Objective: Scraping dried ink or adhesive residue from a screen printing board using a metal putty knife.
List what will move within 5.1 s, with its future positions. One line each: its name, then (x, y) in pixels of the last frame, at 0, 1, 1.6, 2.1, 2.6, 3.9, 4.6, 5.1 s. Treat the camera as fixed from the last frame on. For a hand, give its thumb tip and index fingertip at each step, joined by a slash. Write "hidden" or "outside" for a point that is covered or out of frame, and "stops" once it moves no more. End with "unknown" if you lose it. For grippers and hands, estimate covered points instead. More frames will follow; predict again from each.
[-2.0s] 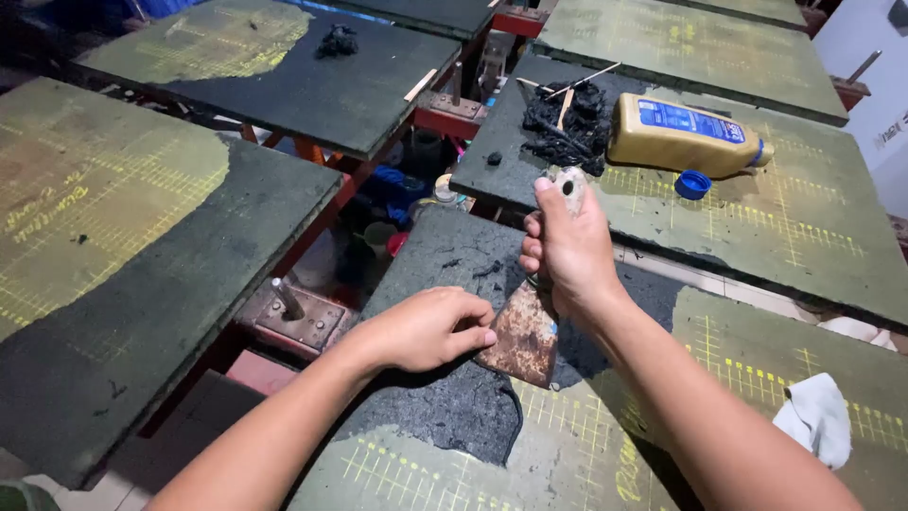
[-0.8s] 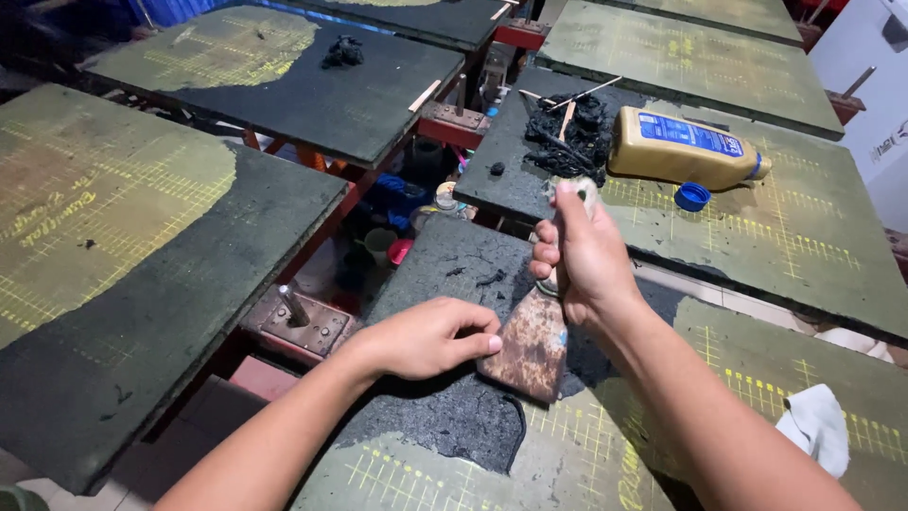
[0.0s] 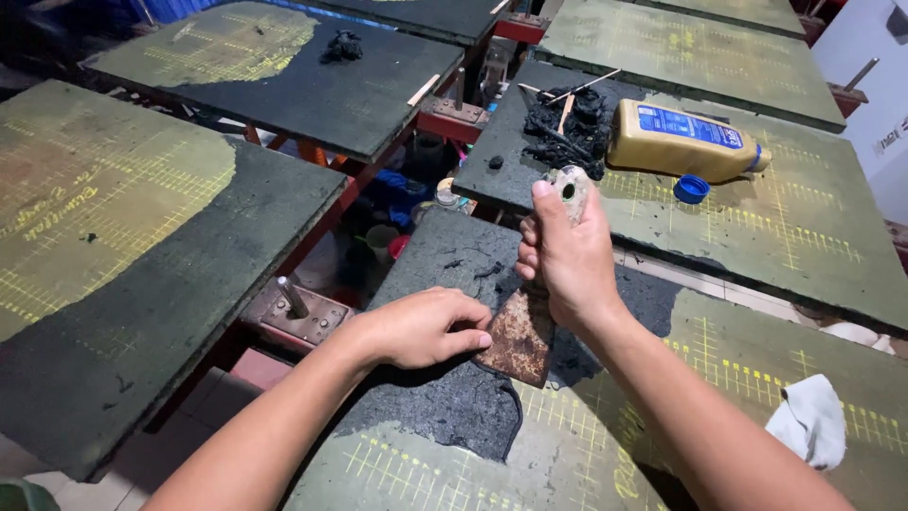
rusty metal putty knife: (529, 304) (536, 303) (532, 302) (536, 303) (533, 303) (536, 303) (528, 304) (545, 293)
left hand: (485, 340)/(476, 350) (492, 340)/(479, 342) (490, 342)/(473, 348) (492, 332)/(478, 343) (489, 337)/(477, 349) (493, 331)/(485, 340) (484, 342)/(471, 353) (500, 324)/(494, 334)
right hand: (544, 179)/(549, 191) (548, 180)/(552, 193) (538, 180)/(546, 186) (557, 176)/(553, 197) (550, 179)/(552, 192) (564, 177)/(557, 194) (538, 181)/(541, 195) (580, 164)/(567, 182)

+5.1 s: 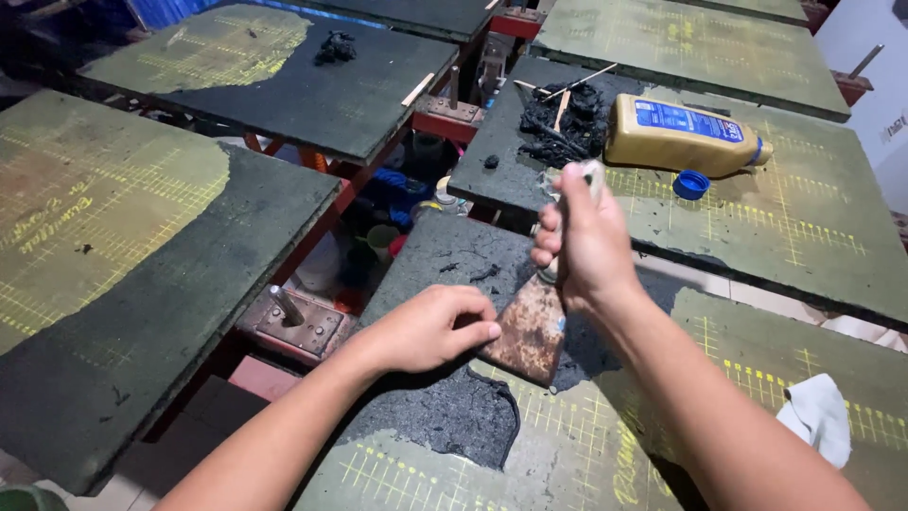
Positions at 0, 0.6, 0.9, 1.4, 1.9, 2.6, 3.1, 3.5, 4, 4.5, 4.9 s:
rusty metal putty knife: (541, 295) (531, 310) (531, 311) (529, 317) (529, 305) (522, 310) (519, 312) (535, 298) (541, 311) (535, 312) (532, 313)
left hand: (495, 327)/(490, 338) (487, 347)/(484, 348) (486, 348)/(481, 350) (486, 348)/(482, 356) (484, 339)/(487, 344) (480, 347)/(477, 354) (476, 349)/(471, 359) (482, 331)/(485, 345) (497, 350)/(498, 349) (489, 354)/(485, 358) (489, 357)/(482, 364)
right hand: (574, 163)/(562, 182) (547, 185)/(549, 201) (544, 188)/(547, 204) (550, 186)/(547, 207) (553, 176)/(547, 196) (530, 184)/(533, 201) (521, 185)/(524, 203) (577, 165)/(554, 188) (543, 178)/(538, 199) (534, 182)/(536, 202) (522, 187)/(527, 206)

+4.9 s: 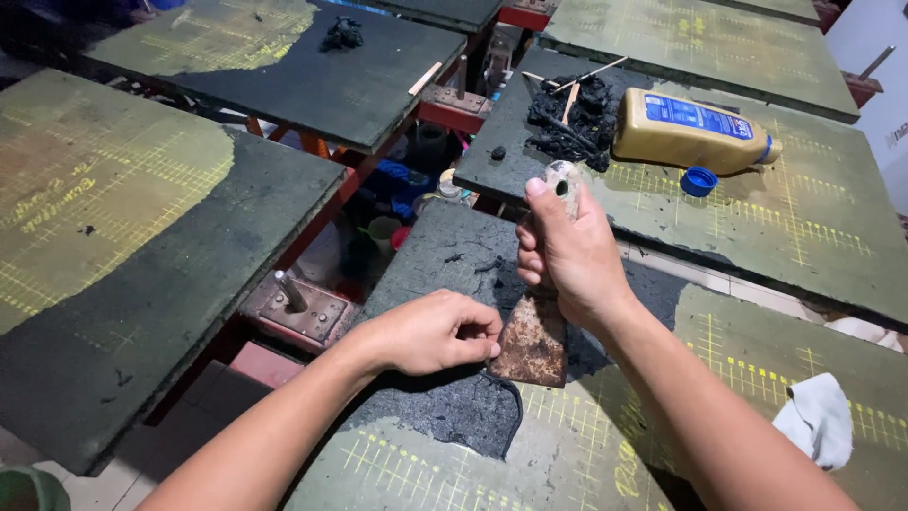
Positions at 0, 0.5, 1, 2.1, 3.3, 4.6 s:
left hand: (493, 349)/(485, 355) (493, 327)/(497, 333) (485, 333)/(484, 340) (478, 340)/(472, 350) (482, 331)/(476, 342) (480, 331)/(476, 342)
right hand: (531, 177)/(536, 197) (571, 158)/(561, 182) (548, 169)/(546, 190) (523, 175)/(527, 196) (554, 172)/(552, 187) (544, 171)/(537, 191)

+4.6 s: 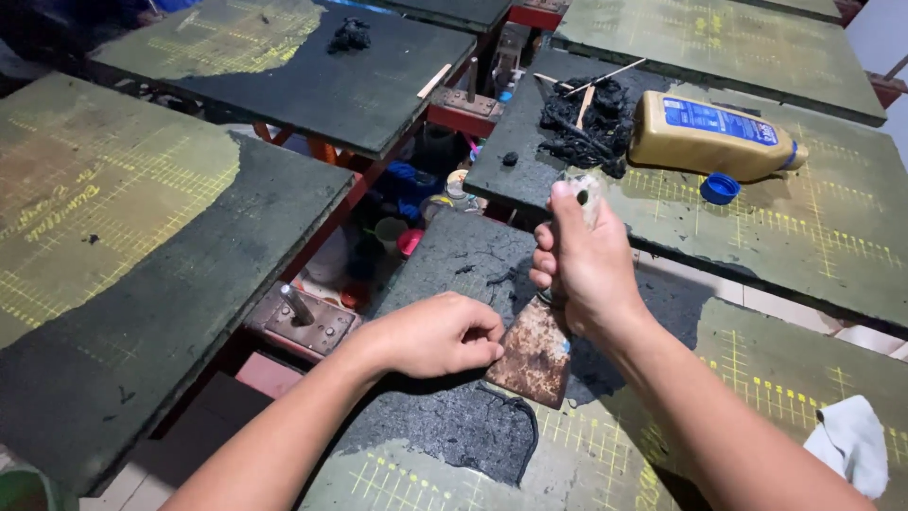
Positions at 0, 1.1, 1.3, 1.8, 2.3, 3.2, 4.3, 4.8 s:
left hand: (493, 348)/(489, 359) (493, 352)/(483, 365) (492, 356)/(484, 368) (494, 360)/(484, 369) (493, 362)/(483, 372) (501, 349)/(500, 360) (513, 365)/(484, 376) (505, 349)/(501, 351)
right hand: (562, 183)/(554, 203) (559, 190)/(561, 213) (553, 190)/(550, 211) (556, 197)/(562, 219) (545, 194)/(553, 216) (555, 192)/(561, 211) (534, 214)/(546, 224) (575, 179)/(585, 194)

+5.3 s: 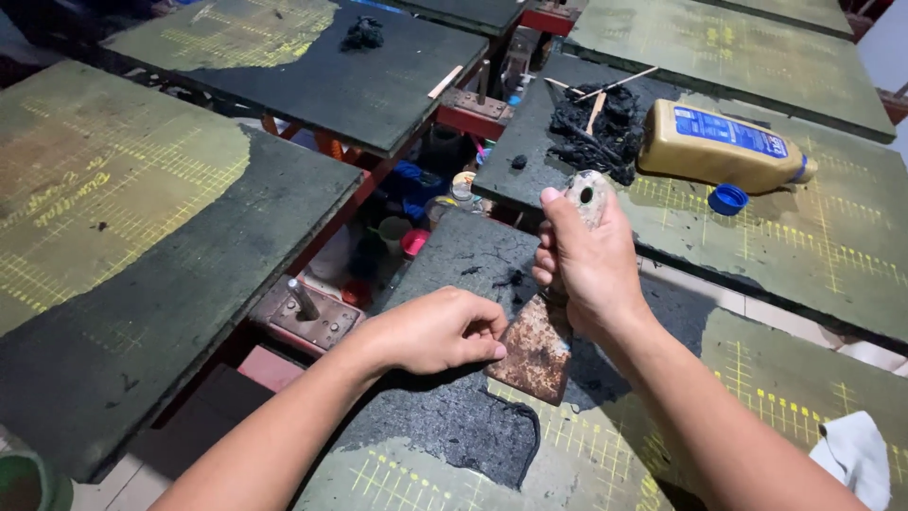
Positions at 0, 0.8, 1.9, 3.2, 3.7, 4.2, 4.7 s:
right hand: (549, 190)/(564, 204) (526, 201)/(538, 211) (530, 193)/(542, 205) (532, 206)/(548, 220) (534, 214)/(551, 222) (517, 218)/(534, 227) (549, 207)/(564, 214)

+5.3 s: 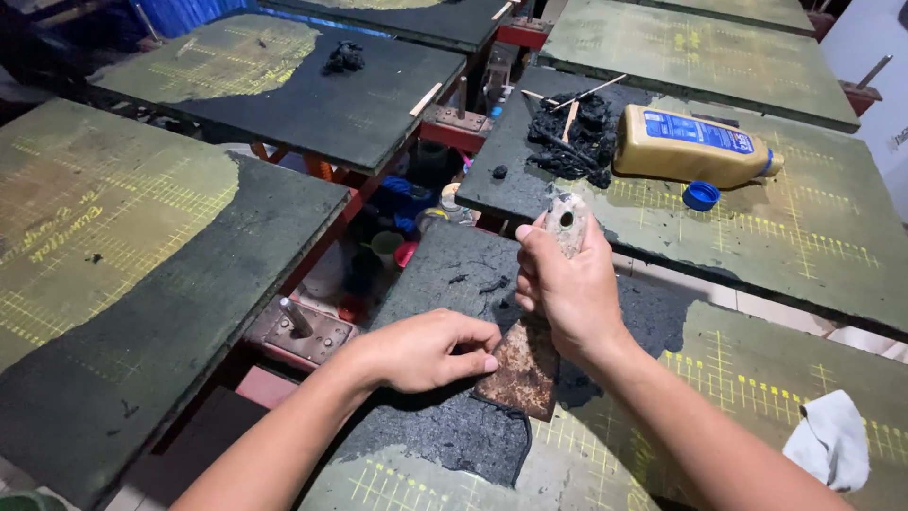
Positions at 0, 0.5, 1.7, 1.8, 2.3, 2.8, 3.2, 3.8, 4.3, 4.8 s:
rusty metal putty knife: (529, 335) (527, 332) (542, 330) (544, 332) (549, 333) (540, 333) (539, 339) (538, 334) (572, 308) (561, 326)
left hand: (491, 361)/(486, 367) (488, 358)/(484, 370) (507, 359)/(496, 358) (508, 362)/(497, 361) (514, 346)/(503, 351) (512, 356)/(487, 365) (508, 365)/(479, 368) (498, 342)/(498, 363) (534, 481)/(542, 406) (514, 505)/(529, 435)
right hand: (520, 228)/(536, 235) (513, 219)/(528, 228) (542, 224)/(539, 217) (539, 226)/(542, 230) (544, 225)/(543, 262) (523, 238)/(556, 294) (521, 256)/(552, 292) (542, 223)/(543, 259) (568, 204)/(557, 239) (544, 230)/(531, 233)

